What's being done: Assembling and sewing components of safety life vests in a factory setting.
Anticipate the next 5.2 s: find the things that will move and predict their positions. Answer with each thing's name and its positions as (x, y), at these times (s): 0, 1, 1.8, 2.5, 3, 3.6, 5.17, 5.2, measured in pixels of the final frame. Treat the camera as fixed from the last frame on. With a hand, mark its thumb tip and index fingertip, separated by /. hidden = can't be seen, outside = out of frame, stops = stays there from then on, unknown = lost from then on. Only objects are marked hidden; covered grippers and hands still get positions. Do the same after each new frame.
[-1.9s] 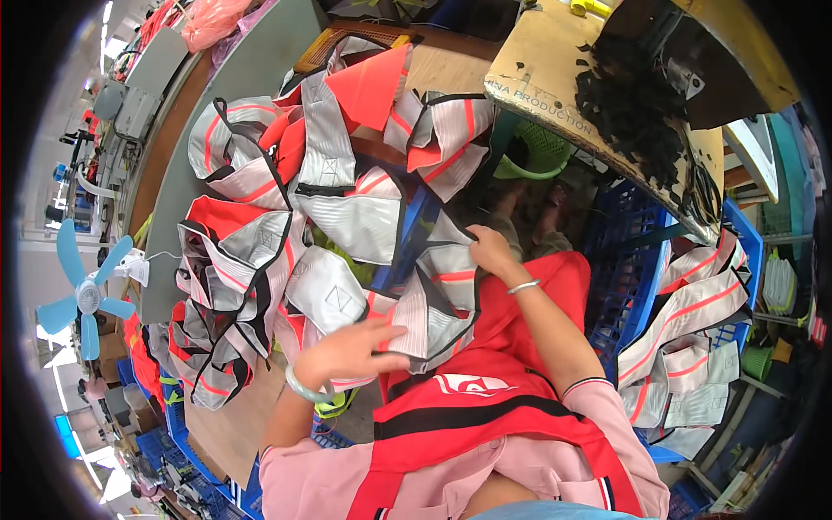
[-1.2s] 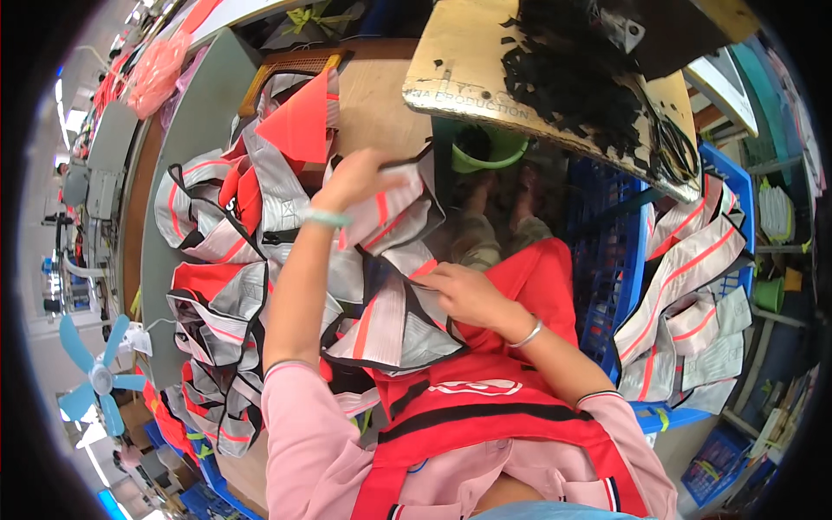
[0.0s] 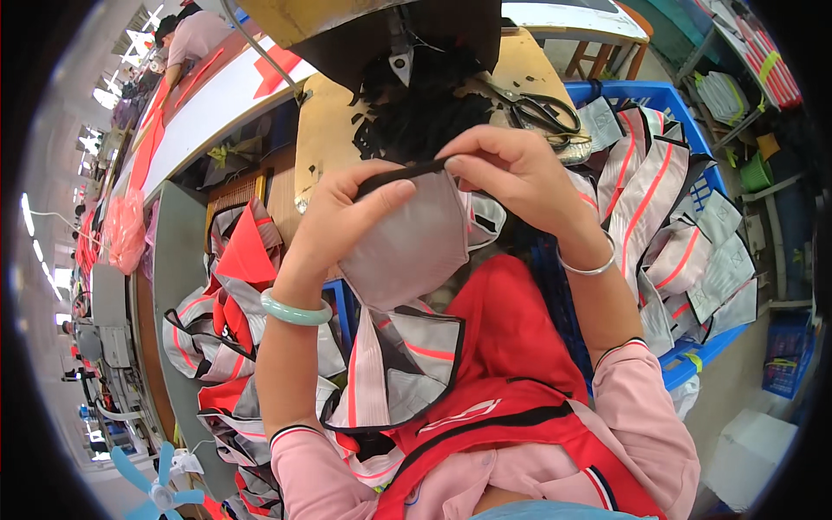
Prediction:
grey, red and black vest panel: (406, 240) (400, 203) (417, 258) (399, 213) (398, 195) (487, 230) (404, 179) (403, 180)
left hand: (412, 191)/(412, 183) (376, 104)/(380, 108) (464, 166)/(444, 182) (391, 141)/(390, 132) (379, 102)/(379, 98) (489, 178)/(454, 182) (371, 91)/(372, 100) (369, 95)/(372, 103)
right hand: (455, 168)/(446, 161) (418, 84)/(417, 94) (425, 225)/(422, 209) (446, 119)/(447, 119) (431, 86)/(430, 90) (446, 256)/(440, 238) (426, 79)/(427, 86) (433, 77)/(434, 86)

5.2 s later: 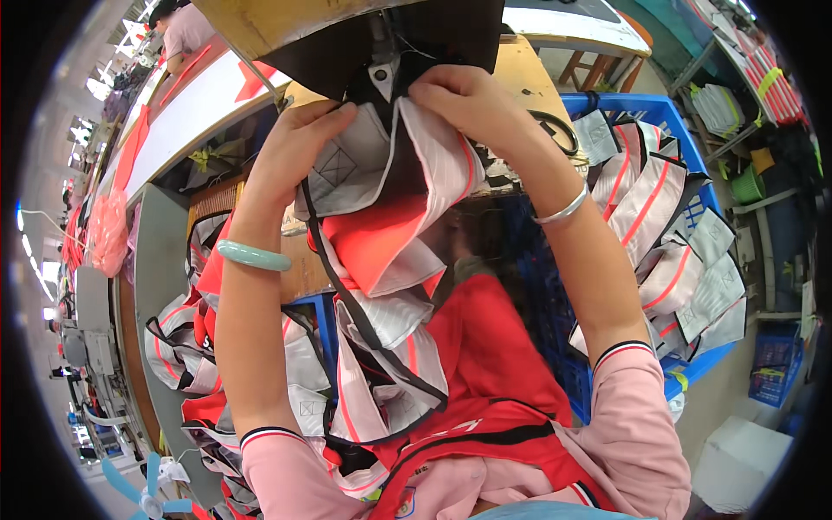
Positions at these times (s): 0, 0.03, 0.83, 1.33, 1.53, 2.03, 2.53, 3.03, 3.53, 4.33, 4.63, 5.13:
grey, red and black vest panel: (387, 201) (386, 202) (399, 230) (407, 220) (425, 281) (513, 314) (476, 306) (457, 243) (461, 226) (499, 311) (519, 304) (522, 296)
grey, red and black vest panel: (383, 377) (383, 377) (383, 377) (383, 377) (383, 377) (383, 377) (383, 377) (383, 377) (383, 377) (383, 373) (394, 338) (379, 335)
left hand: (353, 107)/(356, 115) (351, 112)/(355, 118) (373, 132)/(371, 143) (361, 113)/(362, 123) (409, 182)/(404, 190) (451, 302)/(438, 245) (371, 232)/(371, 221) (348, 126)/(348, 127) (329, 114)/(333, 115) (460, 234)/(466, 220) (451, 309)/(431, 250) (365, 296)/(371, 279)
right hand: (415, 94)/(416, 101) (423, 93)/(423, 101) (406, 109)/(406, 115) (427, 79)/(417, 82) (414, 214)/(402, 200) (484, 259)/(501, 251) (467, 210)/(471, 204) (426, 102)/(442, 106) (437, 76)/(445, 83) (460, 267)/(450, 243) (471, 261)/(471, 242) (481, 238)/(478, 216)

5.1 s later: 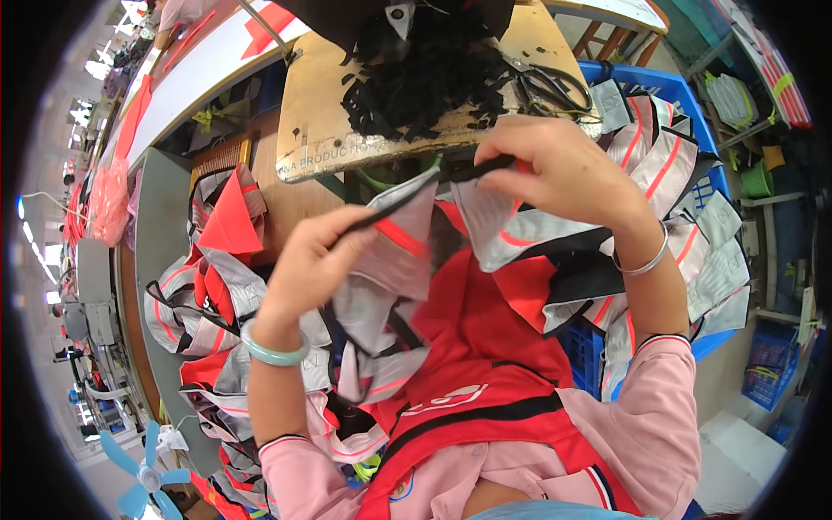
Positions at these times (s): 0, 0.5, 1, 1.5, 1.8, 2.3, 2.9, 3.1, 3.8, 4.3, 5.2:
grey, red and black vest panel: (533, 247) (509, 204) (495, 195) (490, 183) (531, 224) (664, 230) stops
grey, red and black vest panel: (383, 279) (345, 220) (333, 192) (330, 187) (315, 205) (369, 213) (361, 185) (354, 186) (369, 180) (360, 189) (427, 341)
left hand: (371, 239)/(378, 223) (329, 128)/(336, 129) (325, 90)/(325, 89) (317, 72)/(319, 72) (292, 123)/(295, 109) (356, 155)/(380, 128) (355, 121)/(360, 112) (349, 103)/(355, 97) (334, 86)/(345, 75) (340, 105)/(353, 92) (341, 403)/(369, 395)
right hand: (494, 180)/(491, 158) (464, 75)/(466, 67) (449, 48)/(455, 42) (449, 35)/(453, 35) (548, 89)/(542, 86) unknown

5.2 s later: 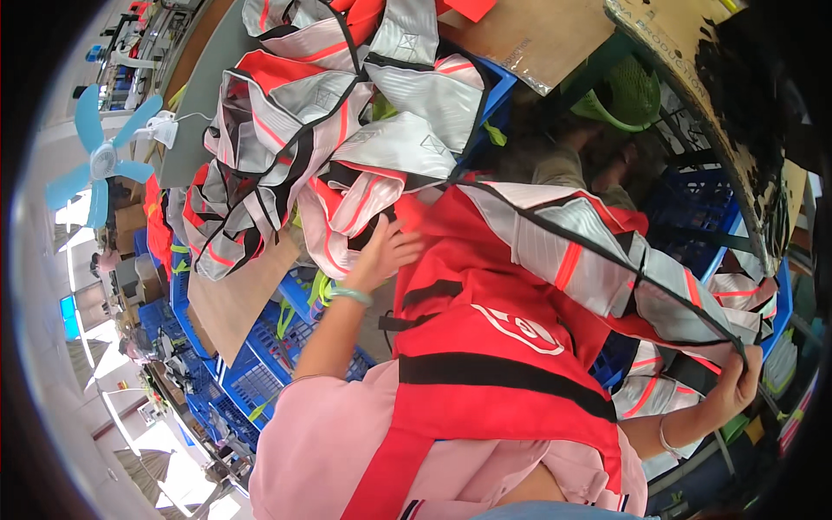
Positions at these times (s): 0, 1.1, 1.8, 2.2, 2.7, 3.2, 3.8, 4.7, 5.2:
grey, red and black vest panel: (585, 253) (680, 257) (731, 240) (728, 189) (735, 179) (720, 269) (712, 255) (723, 145) (748, 204)
left hand: (386, 215)/(411, 229) (655, 207)/(669, 168) (757, 168)/(749, 132) (762, 101)/(741, 78) (773, 83)/(750, 66) (750, 227)/(731, 195) (726, 189)/(718, 167) (766, 60)/(748, 55) (751, 120)/(731, 104)
right hand: (739, 355)/(736, 355) (711, 274)/(715, 269) (788, 212)/(780, 210) (793, 151)/(781, 153) unknown

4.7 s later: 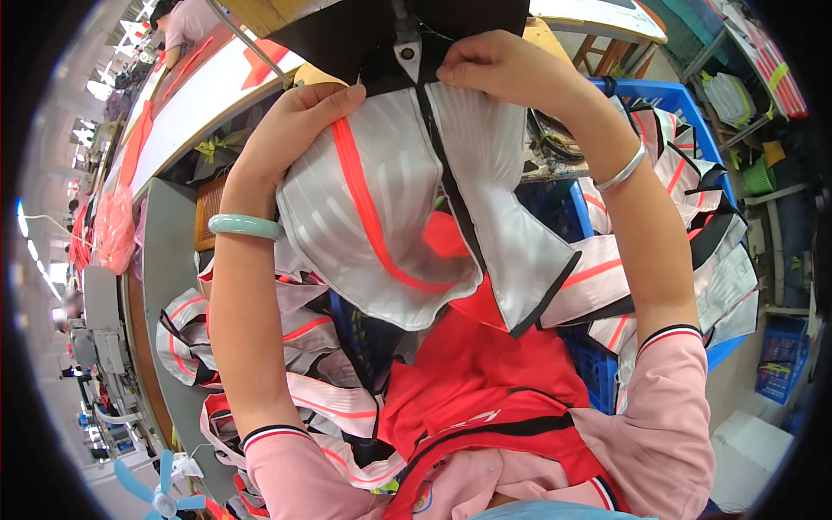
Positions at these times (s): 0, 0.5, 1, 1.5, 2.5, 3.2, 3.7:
grey, red and black vest panel: (422, 214) (440, 273) (499, 277) (463, 228) (422, 197) (503, 304) (569, 274)
grey, red and black vest panel: (355, 364) (355, 364) (355, 364) (355, 364) (355, 364) (370, 330) (387, 276)
left hand: (359, 95)/(362, 105) (387, 196)/(377, 198) (452, 270)/(452, 237) (373, 170)/(360, 174) (343, 108)/(346, 129) (451, 254)/(455, 222) (441, 328)/(443, 306)
right hand: (442, 78)/(447, 81) (585, 263)/(576, 246) (474, 261)/(479, 247) (477, 127)/(482, 122) (433, 76)/(436, 76) (474, 269)/(465, 206) (533, 226)/(545, 204)

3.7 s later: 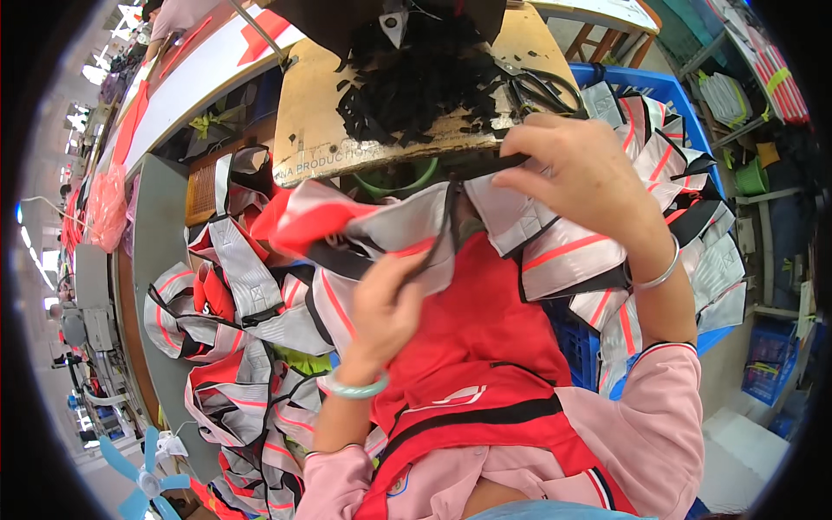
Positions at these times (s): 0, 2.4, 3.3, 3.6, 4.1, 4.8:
grey, red and black vest panel: (546, 234) (660, 219) (645, 187) stops
grey, red and black vest panel: (370, 240) (332, 285) (360, 210) (361, 203) (364, 192) (393, 266)
left hand: (419, 285)/(421, 262) (321, 314)/(310, 263) (358, 107)/(364, 105) (354, 81)/(362, 82) (348, 67)/(360, 69) (424, 173)/(443, 165)

